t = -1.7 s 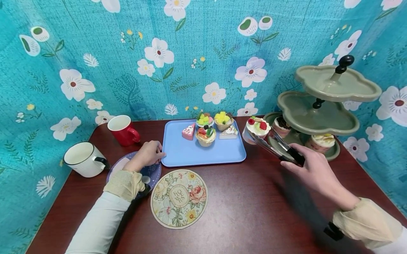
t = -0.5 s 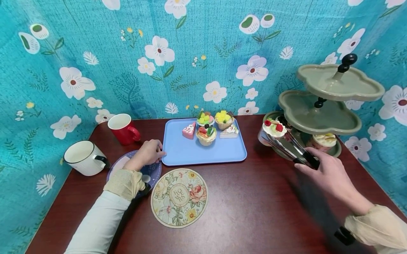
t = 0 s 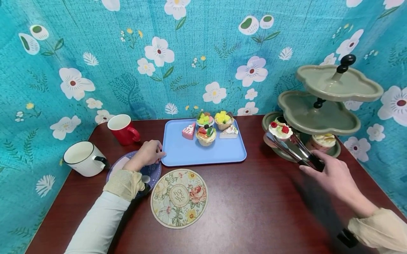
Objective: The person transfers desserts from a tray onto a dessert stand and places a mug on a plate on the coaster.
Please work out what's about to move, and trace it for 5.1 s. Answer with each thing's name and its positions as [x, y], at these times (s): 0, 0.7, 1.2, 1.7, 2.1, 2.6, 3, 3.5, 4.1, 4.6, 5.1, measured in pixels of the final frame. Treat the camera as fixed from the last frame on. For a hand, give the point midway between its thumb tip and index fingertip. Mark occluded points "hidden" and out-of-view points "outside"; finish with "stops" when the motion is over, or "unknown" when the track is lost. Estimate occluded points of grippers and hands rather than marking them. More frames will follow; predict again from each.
metal tongs with black handles: [298, 152] [304, 155] [307, 155] [309, 155] [310, 155] [310, 155] [309, 156] [309, 157] stops
white cream cup cake with red berries: [279, 134] [285, 137] [289, 138] [291, 139] stops
right hand: [308, 159] [314, 161] [318, 162] [320, 163] [321, 163] [320, 163] [320, 164] [320, 165] stops

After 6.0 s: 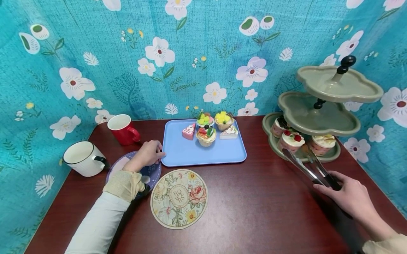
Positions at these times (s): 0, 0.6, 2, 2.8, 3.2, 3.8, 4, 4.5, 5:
metal tongs with black handles: [315, 170] [319, 175] [279, 166] [254, 160] [244, 155] [236, 151] [234, 150] [228, 148] [224, 147]
right hand: [326, 179] [331, 184] [288, 175] [264, 167] [253, 161] [246, 156] [244, 154] [238, 152] [233, 151]

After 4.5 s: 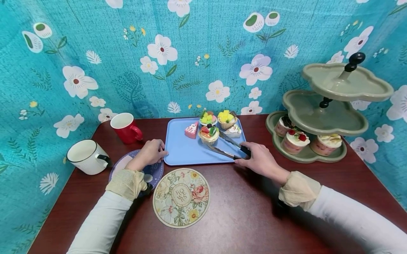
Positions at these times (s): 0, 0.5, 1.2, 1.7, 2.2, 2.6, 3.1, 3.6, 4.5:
metal tongs with black handles: [231, 147] [226, 146] [225, 146] [226, 145] [228, 146] [229, 146] [232, 147] [233, 148] [239, 150]
cream cupcake with mixed fruit and green leaf: [209, 135] [209, 135] [209, 134] [209, 134] [211, 134] [212, 135] [213, 137] [213, 138] [216, 142]

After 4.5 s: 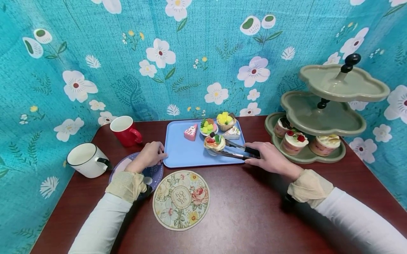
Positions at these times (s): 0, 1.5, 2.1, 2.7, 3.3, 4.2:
metal tongs with black handles: [238, 151] [252, 146] [260, 142] [267, 138] [279, 131] [301, 118]
cream cupcake with mixed fruit and green leaf: [215, 143] [228, 137] [235, 132] [241, 127] [252, 119] [275, 104]
right hand: [248, 153] [262, 151] [271, 145] [278, 141] [290, 135] [313, 122]

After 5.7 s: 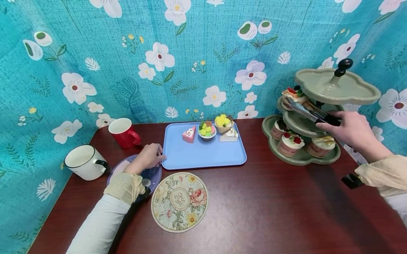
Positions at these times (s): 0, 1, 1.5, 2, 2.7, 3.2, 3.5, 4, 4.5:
metal tongs with black handles: [314, 114] [316, 114] [316, 114] [317, 115] [319, 119] [325, 123] [329, 127] [319, 133] [300, 132]
right hand: [328, 118] [330, 119] [330, 119] [331, 120] [335, 122] [340, 126] [344, 132] [332, 138] [311, 139]

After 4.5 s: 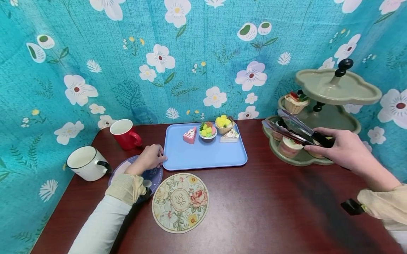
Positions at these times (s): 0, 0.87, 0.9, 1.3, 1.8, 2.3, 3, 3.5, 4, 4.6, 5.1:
metal tongs with black handles: [301, 133] [264, 135] [262, 135] [252, 133] [248, 132] [242, 131] [238, 131] stops
right hand: [311, 139] [274, 141] [273, 141] [264, 137] [259, 138] [254, 137] [249, 137] [248, 135] [247, 135] [249, 134] [250, 133]

